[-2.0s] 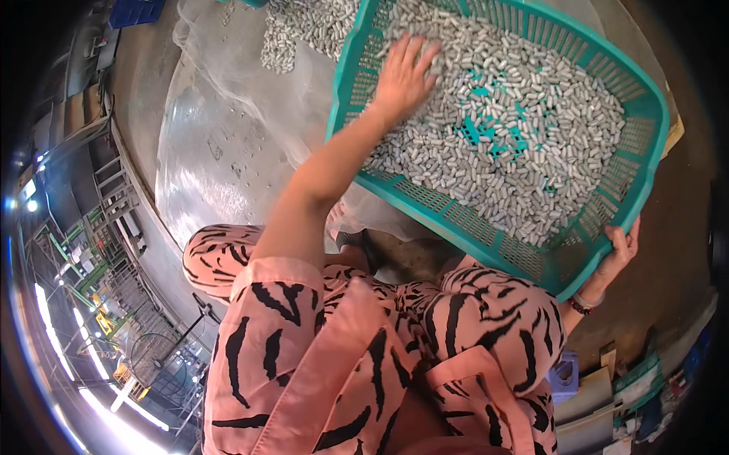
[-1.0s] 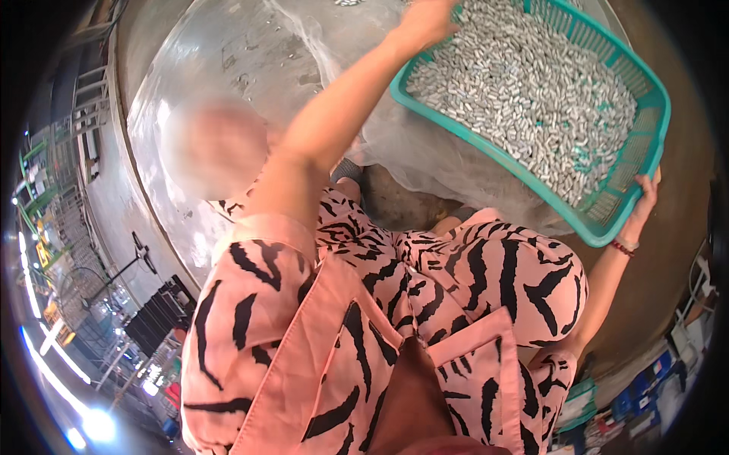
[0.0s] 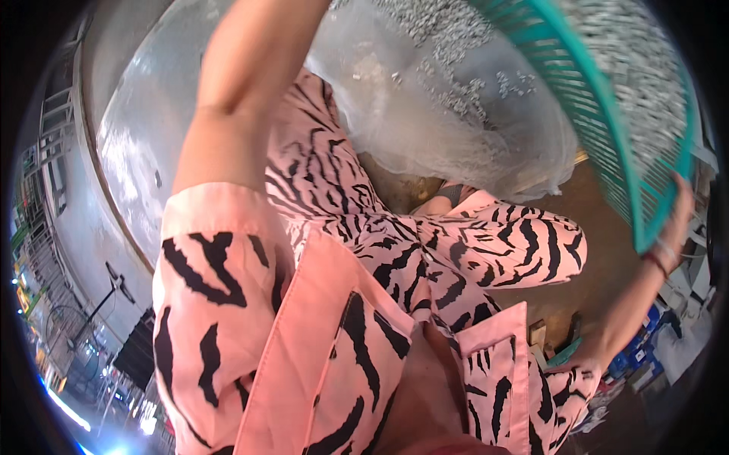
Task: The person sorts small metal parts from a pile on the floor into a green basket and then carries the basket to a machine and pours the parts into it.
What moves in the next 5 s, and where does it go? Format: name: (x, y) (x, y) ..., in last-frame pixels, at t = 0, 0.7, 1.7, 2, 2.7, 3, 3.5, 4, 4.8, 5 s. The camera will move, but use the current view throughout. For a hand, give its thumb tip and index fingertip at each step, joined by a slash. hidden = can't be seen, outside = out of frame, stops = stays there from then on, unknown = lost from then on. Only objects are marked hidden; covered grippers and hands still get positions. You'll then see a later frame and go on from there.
green plastic basket: (609, 91) (487, 43) (461, 18) (458, 19) (467, 46) (473, 78) (455, 51) (473, 57) (494, 76) (496, 78)
batch of small gray metal parts: (632, 74) (483, 42) (456, 39) (474, 40) (470, 62) (473, 88) (457, 55) (467, 63) (500, 81) (497, 84)
right hand: (683, 188)/(679, 175) (586, 129)/(589, 118) (555, 113)/(541, 111) (571, 111)/(558, 108) (593, 112)/(586, 111) (580, 139)/(578, 138) (559, 130)/(569, 116) (579, 134)/(586, 121) (578, 124)/(574, 121) (577, 123)/(575, 120)

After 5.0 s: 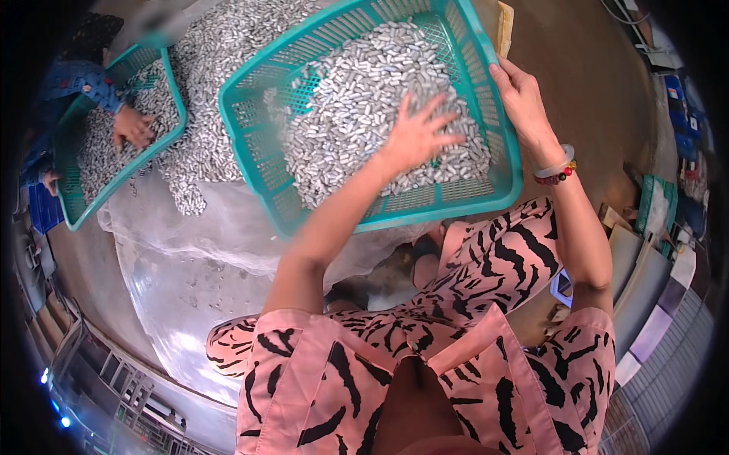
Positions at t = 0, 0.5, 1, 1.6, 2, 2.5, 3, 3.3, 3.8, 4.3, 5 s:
green plastic basket: (374, 116) (362, 128) (356, 124) (358, 127) (361, 133) (360, 134) (366, 136) stops
batch of small gray metal parts: (382, 114) (359, 129) (350, 126) (350, 130) (354, 136) (349, 133) (354, 138) (344, 142) (355, 138) (341, 137) (338, 141)
left hand: (437, 143)/(461, 137) (316, 139)/(306, 114) (419, 151)/(430, 131) (330, 154)/(313, 140) (415, 99)/(418, 72) (383, 177)/(382, 151) (335, 97)/(341, 77) (343, 203)/(360, 182) (357, 80)/(369, 63) (387, 185)/(405, 162) (360, 194)/(363, 160)
right hand: (492, 65)/(485, 57) (478, 77)/(479, 63) (479, 78)/(482, 63) (479, 80)/(484, 63) (482, 87)/(489, 69) (483, 84)/(485, 66) (487, 83)/(491, 64) stops

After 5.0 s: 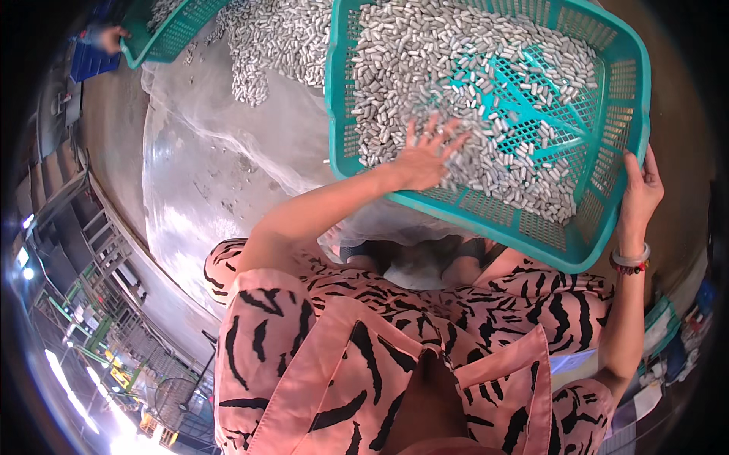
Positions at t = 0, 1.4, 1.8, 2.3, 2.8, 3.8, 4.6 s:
green plastic basket: (487, 116) (492, 98) (505, 95) (540, 69) (555, 62) stops
batch of small gray metal parts: (458, 105) (474, 98) (478, 99) (517, 65) (534, 62) (525, 52) (533, 52)
left hand: (446, 166)/(466, 135) (447, 31)/(438, 18) (514, 137)/(501, 113) (202, 156)/(200, 153) (235, 200)/(233, 197) (261, 192)/(236, 184) (256, 240)/(255, 239)
right hand: (629, 150)/(636, 136) (642, 145)/(643, 133) (638, 139)/(642, 133) (644, 111)/(662, 104) (661, 123)/(675, 116) (652, 122)/(660, 112) (656, 119)/(669, 112)

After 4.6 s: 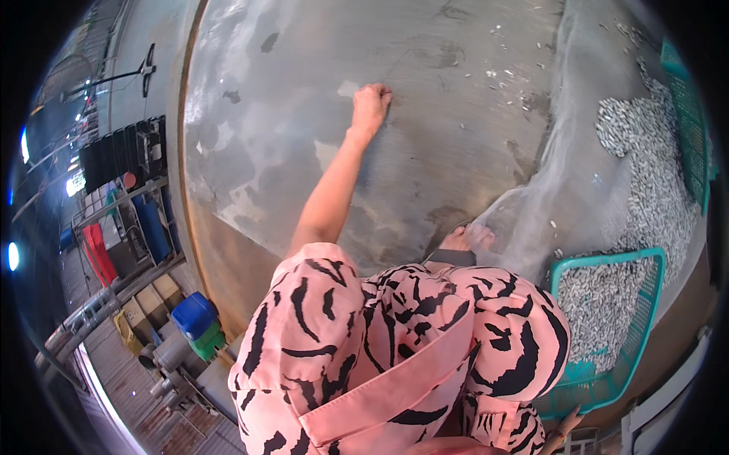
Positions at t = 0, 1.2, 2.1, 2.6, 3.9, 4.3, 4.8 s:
green plastic basket: (598, 328) (573, 322) (575, 320) (597, 368) (625, 365) (624, 399) hidden
batch of small gray metal parts: (599, 309) (571, 312) (580, 309) (597, 364) (628, 363) (626, 398) hidden
left hand: (389, 95)/(387, 90) (498, 112)/(512, 107) (555, 224)/(568, 207) (620, 296)/(625, 266) (639, 242)/(633, 226) (661, 298)/(659, 271) unknown
right hand: (582, 403)/(585, 407) (569, 403)/(574, 403) (553, 389)/(559, 390) (554, 421)/(562, 415) (576, 439)/(576, 430) (593, 451)/(590, 438) unknown

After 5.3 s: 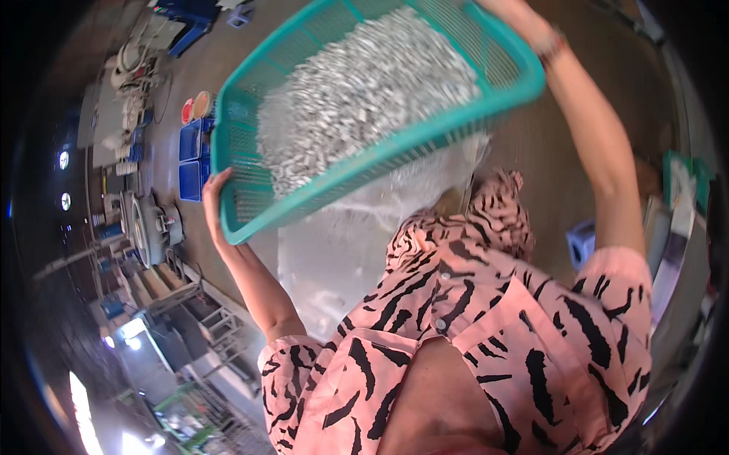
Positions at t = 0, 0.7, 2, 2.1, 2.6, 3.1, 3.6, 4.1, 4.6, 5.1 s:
green plastic basket: (364, 108) outside (518, 59) (516, 59) (531, 70) (523, 97) (501, 31) (509, 41) (520, 69) (546, 143)
batch of small gray metal parts: (359, 97) (554, 30) (534, 49) (539, 44) (543, 24) (512, 50) (487, 46) (453, 55) stops
left hand: (223, 176)/(229, 171) (474, 11)/(471, 5) (416, 35)/(429, 35) (411, 33)/(426, 31) (433, 47)/(447, 40) (436, 85)/(447, 94) (436, 66)/(443, 64) (446, 72)/(460, 74) (456, 81)/(472, 88) (480, 135)/(494, 120)

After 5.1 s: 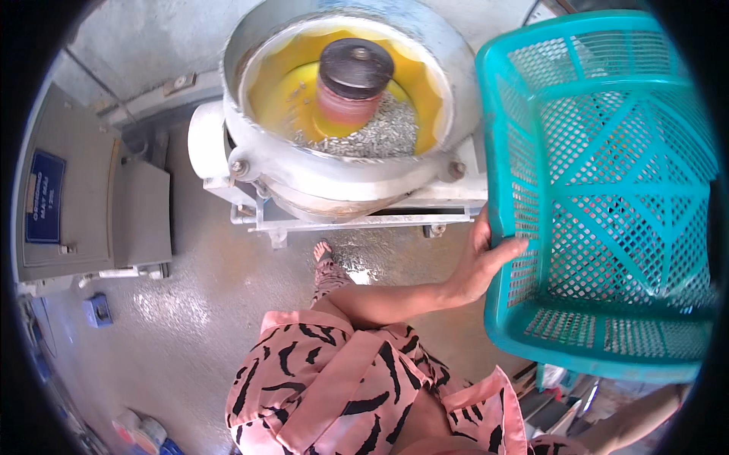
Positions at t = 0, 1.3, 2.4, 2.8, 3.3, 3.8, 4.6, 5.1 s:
green plastic basket: (609, 196) outside outside outside outside outside outside outside
left hand: (523, 237)/(522, 201) outside outside outside outside outside outside outside
right hand: (557, 170)/(554, 157) outside outside outside outside outside outside outside

